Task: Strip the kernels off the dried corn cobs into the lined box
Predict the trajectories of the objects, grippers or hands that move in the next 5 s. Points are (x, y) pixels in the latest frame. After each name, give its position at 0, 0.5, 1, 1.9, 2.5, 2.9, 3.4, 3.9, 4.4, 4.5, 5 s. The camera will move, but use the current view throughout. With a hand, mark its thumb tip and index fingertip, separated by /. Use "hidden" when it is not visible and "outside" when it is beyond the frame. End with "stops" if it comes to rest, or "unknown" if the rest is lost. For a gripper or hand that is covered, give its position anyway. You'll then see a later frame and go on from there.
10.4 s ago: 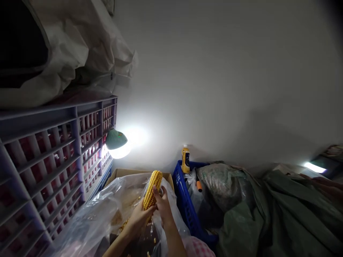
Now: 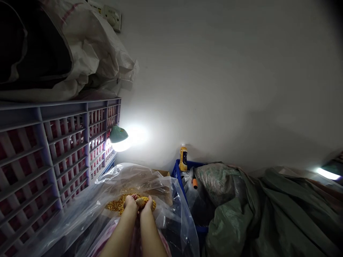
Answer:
yellow dried corn cob: hidden (144, 202) (142, 198) (138, 194) (137, 193) (140, 189) (148, 186) (151, 185) (150, 186) (149, 187) (139, 196)

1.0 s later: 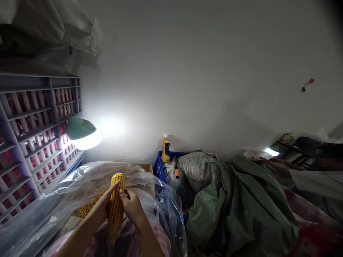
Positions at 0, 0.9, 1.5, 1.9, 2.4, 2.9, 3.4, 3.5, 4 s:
yellow dried corn cob: (116, 203) (110, 200) (109, 200) (112, 195) (122, 190) (125, 189) (124, 190) (124, 191) (111, 203)
right hand: (120, 190)/(116, 195) (119, 198)/(114, 204) (117, 202)/(112, 210) (114, 204)/(111, 213) (131, 186)/(127, 187) (137, 182)/(136, 179) (137, 181)/(135, 179) (138, 181)/(135, 179) (165, 167)/(163, 167)

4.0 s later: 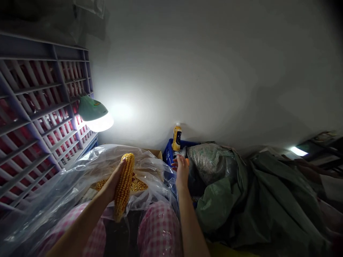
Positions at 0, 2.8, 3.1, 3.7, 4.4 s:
yellow dried corn cob: (124, 186) (121, 183) (122, 184) (118, 180) (118, 178)
orange-handled screwdriver: (187, 161) outside outside (131, 251) (135, 247)
left hand: (127, 161)/(134, 168) (121, 162)/(130, 169) (123, 162)/(131, 167) (110, 163)/(124, 166) (111, 161)/(124, 163)
right hand: (178, 156)/(175, 156) outside/(137, 255) outside/(135, 251) outside/(132, 241) outside/(137, 239)

